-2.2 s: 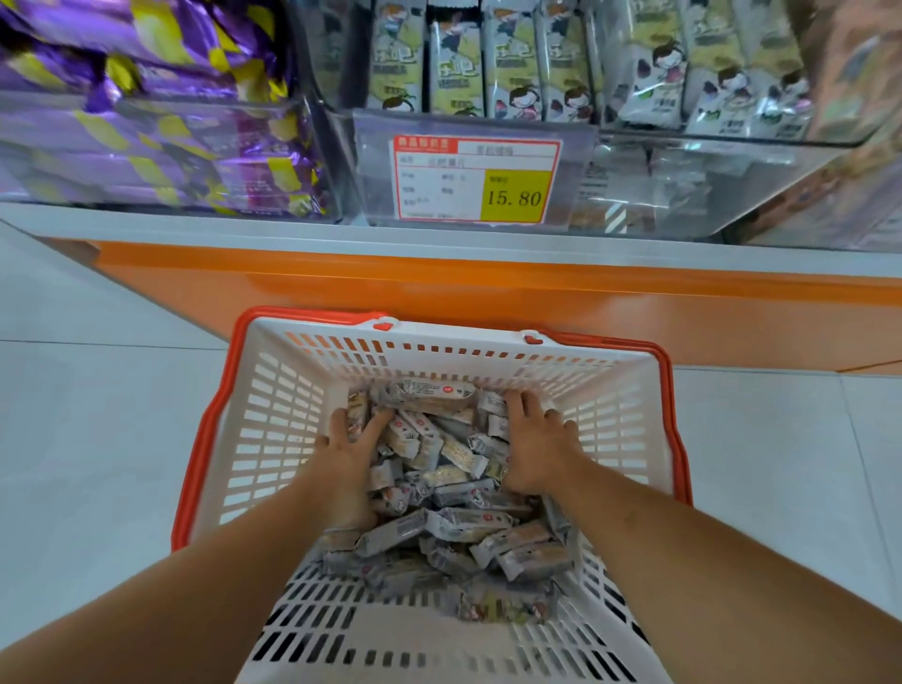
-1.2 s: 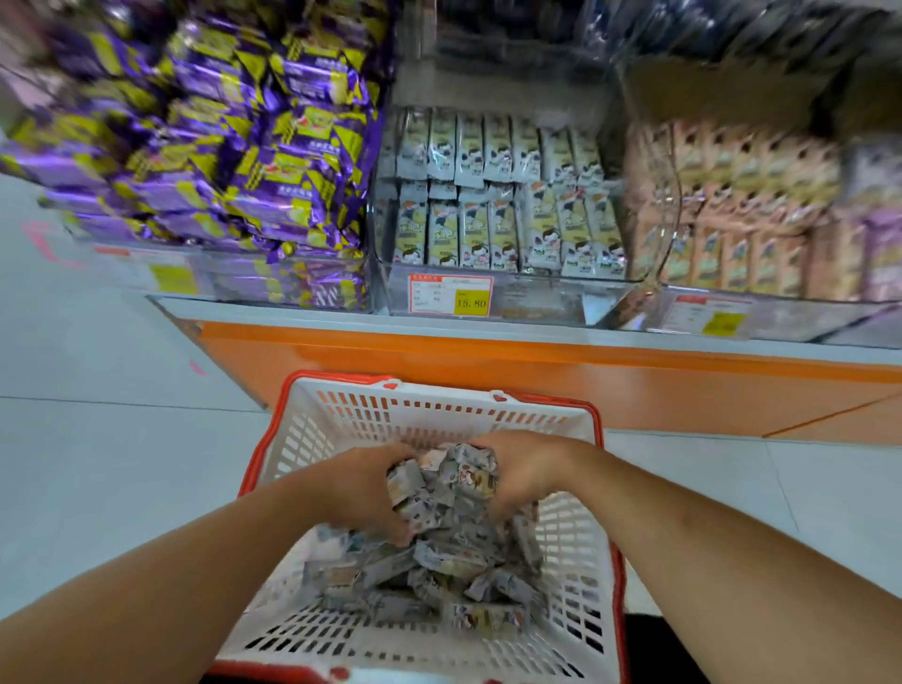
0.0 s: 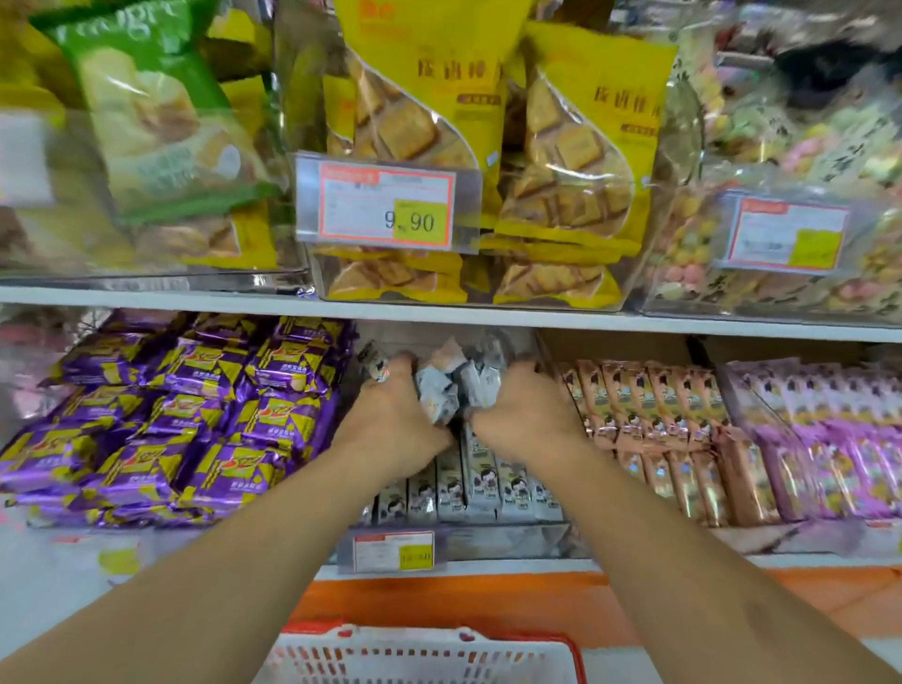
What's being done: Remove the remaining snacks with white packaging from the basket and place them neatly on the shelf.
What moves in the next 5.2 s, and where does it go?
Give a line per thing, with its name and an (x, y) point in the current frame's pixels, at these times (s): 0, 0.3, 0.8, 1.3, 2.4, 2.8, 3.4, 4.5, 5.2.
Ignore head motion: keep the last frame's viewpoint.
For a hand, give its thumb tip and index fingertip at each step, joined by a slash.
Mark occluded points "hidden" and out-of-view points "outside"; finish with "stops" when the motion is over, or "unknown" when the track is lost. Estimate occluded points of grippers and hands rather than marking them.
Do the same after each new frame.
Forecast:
first bunch of white snack packets: (448, 384) (440, 396) (403, 396) stops
white snack packet: hidden hidden (471, 436) (441, 435) (440, 457) hidden hidden hidden hidden
left hand: (450, 434)/(417, 379) (453, 437)/(423, 341) (442, 461)/(441, 410) (430, 468)/(459, 436) (417, 477)/(410, 430) (415, 455)/(397, 429) (421, 493)/(414, 438) (438, 468)/(421, 413) (398, 476)/(386, 446)
right hand: (472, 412)/(507, 390) (478, 403)/(504, 347) (442, 442)/(462, 405) (466, 454)/(442, 385) (437, 473)/(454, 452) (425, 450)/(449, 433) (456, 473)/(430, 421) (436, 422)/(442, 423) (469, 405)/(458, 367)

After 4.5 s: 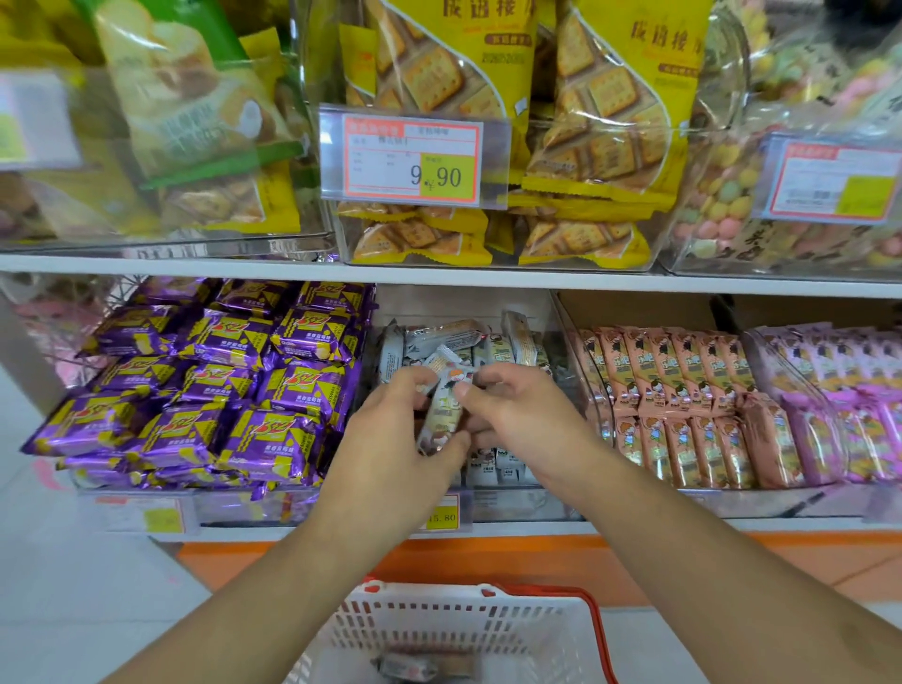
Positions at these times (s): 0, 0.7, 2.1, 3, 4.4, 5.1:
left hand: (462, 431)/(444, 378) (422, 441)/(409, 412) (394, 447)/(397, 403) (368, 482)/(383, 451) (447, 452)/(416, 441) (434, 440)/(426, 355)
right hand: (459, 387)/(464, 388) (491, 371)/(479, 333) (386, 366)/(373, 341) (430, 359)/(415, 323) (479, 373)/(453, 336) (460, 375)/(454, 354)

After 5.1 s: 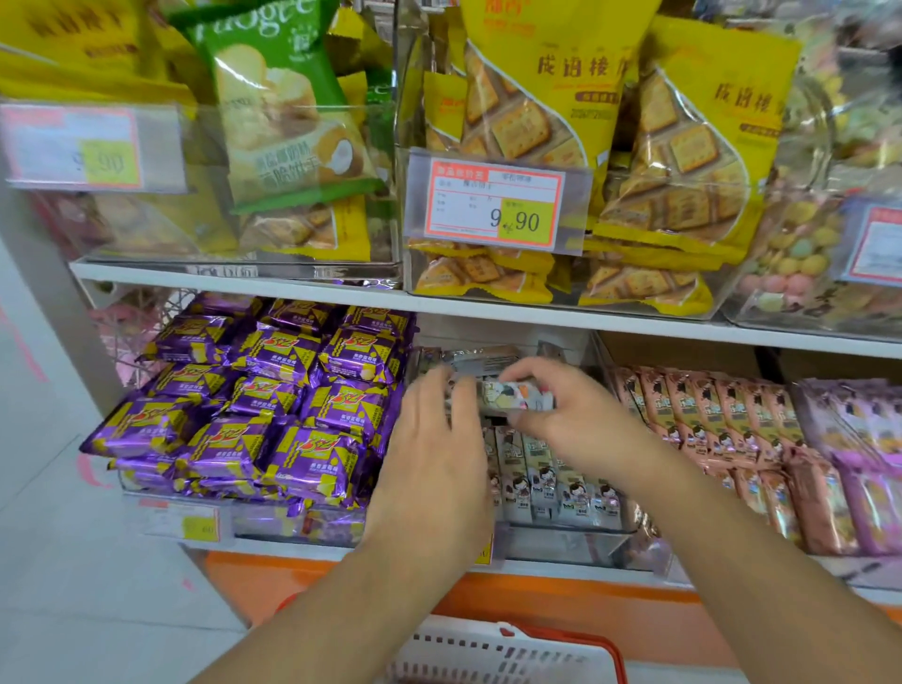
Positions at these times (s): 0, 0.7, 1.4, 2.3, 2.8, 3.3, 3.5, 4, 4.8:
white snack packet: hidden hidden (517, 363) (521, 386) hidden hidden hidden hidden hidden
white snack packet: hidden hidden hidden hidden hidden (525, 370) (522, 365) (529, 390) (508, 376)
left hand: (473, 471)/(471, 385) (451, 423)/(456, 382) (468, 417)/(434, 357) (500, 420)/(476, 370) (490, 447)/(477, 371) (504, 421)/(480, 360) (503, 414)/(495, 366) (503, 405)/(518, 348) (491, 404)/(476, 366)
right hand: (503, 407)/(498, 386) (507, 376)/(492, 344) (537, 345)/(520, 347) (532, 438)/(533, 362) (494, 380)/(467, 369) (535, 389)/(548, 359) (521, 352)/(523, 358) (522, 386)/(522, 366) (511, 347)/(526, 373)

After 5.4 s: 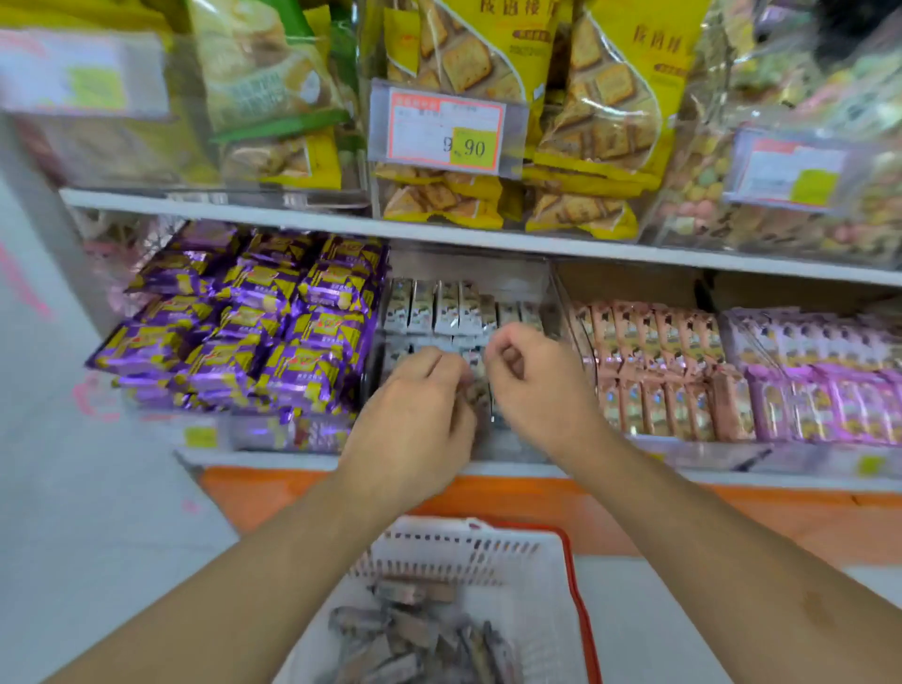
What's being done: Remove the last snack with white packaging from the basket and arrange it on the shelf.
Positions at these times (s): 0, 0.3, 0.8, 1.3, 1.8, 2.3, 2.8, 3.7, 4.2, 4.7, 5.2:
second bunch of white snack packets: hidden outside outside outside outside (439, 662) (527, 324) (518, 372) stops
white snack packet: hidden hidden hidden hidden hidden hidden hidden (552, 305) (525, 313) (574, 291) (550, 310)
left hand: (459, 403)/(469, 387) (378, 651)/(385, 617) outside/(387, 664) outside/(412, 673) outside outside/(435, 621) (507, 373)/(493, 289) (487, 399)/(471, 313) (489, 330)/(489, 283) (532, 281)/(499, 293) (529, 337)/(513, 337)
right hand: (491, 357)/(488, 367) (495, 642)/(480, 617) outside/(472, 677) outside/(452, 677) outside outside/(424, 660) (518, 391)/(516, 328) (512, 313)/(540, 298) (530, 354)/(519, 302) (571, 308)/(576, 304) (576, 332)/(564, 299)

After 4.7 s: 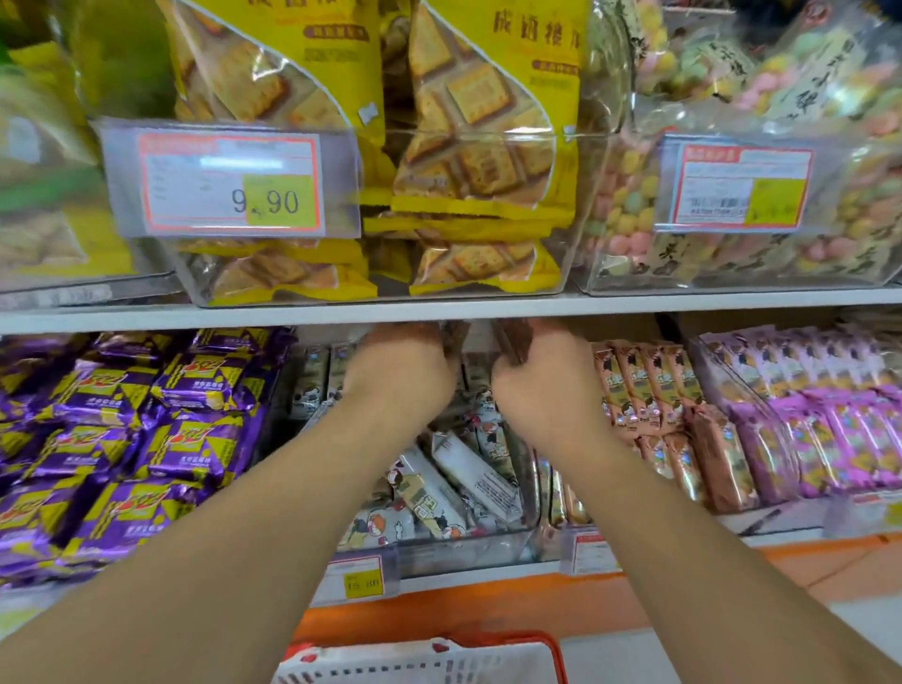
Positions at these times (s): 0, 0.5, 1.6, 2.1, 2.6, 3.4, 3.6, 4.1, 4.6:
white snack packet: (510, 340) (486, 366) hidden hidden hidden hidden hidden hidden hidden
white snack packet: hidden hidden (430, 376) (455, 390) hidden hidden hidden hidden hidden
white snack packet: (476, 477) (476, 477) (476, 477) (476, 477) (455, 455) (429, 359) (430, 369) (437, 353) (416, 341)
left hand: (460, 334)/(425, 350) (468, 398)/(449, 401) (421, 325)/(425, 324) (446, 334)/(425, 353) (397, 350)/(410, 342) (414, 325)/(418, 316) (429, 330)/(420, 318) (411, 330)/(407, 342) (412, 339)/(390, 377)
right hand: (509, 361)/(512, 358) (520, 389)/(501, 350) (461, 402)/(442, 349) (479, 417)/(465, 380) (440, 468)/(462, 440) (449, 374)/(431, 350) (431, 378)/(427, 359) (452, 385)/(430, 343) (433, 346)/(405, 330)

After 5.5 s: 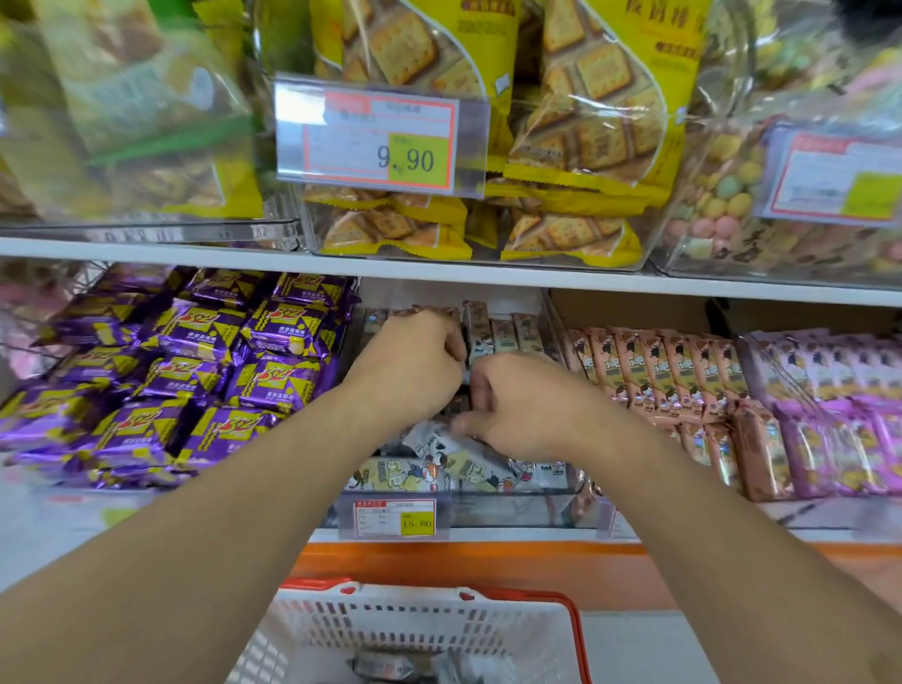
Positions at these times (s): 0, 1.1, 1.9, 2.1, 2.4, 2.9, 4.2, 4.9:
white snack packet: (476, 451) (519, 400) hidden hidden hidden hidden hidden hidden
white snack packet: hidden hidden (495, 397) (503, 378) (512, 391) (481, 409) (460, 438) (460, 438)
left hand: (435, 354)/(467, 358) (493, 409)/(519, 422) (489, 402)/(469, 389) (490, 408)/(475, 376) (508, 411)/(474, 377) (419, 409)/(431, 394) (433, 488)/(435, 448) (378, 408)/(381, 367)
right hand: (448, 423)/(477, 415) (521, 412)/(518, 391) (517, 388)/(491, 366) (521, 390)/(495, 344) (539, 394)/(498, 336) (515, 408)/(474, 385) (517, 405)/(475, 380) (437, 434)/(467, 393)

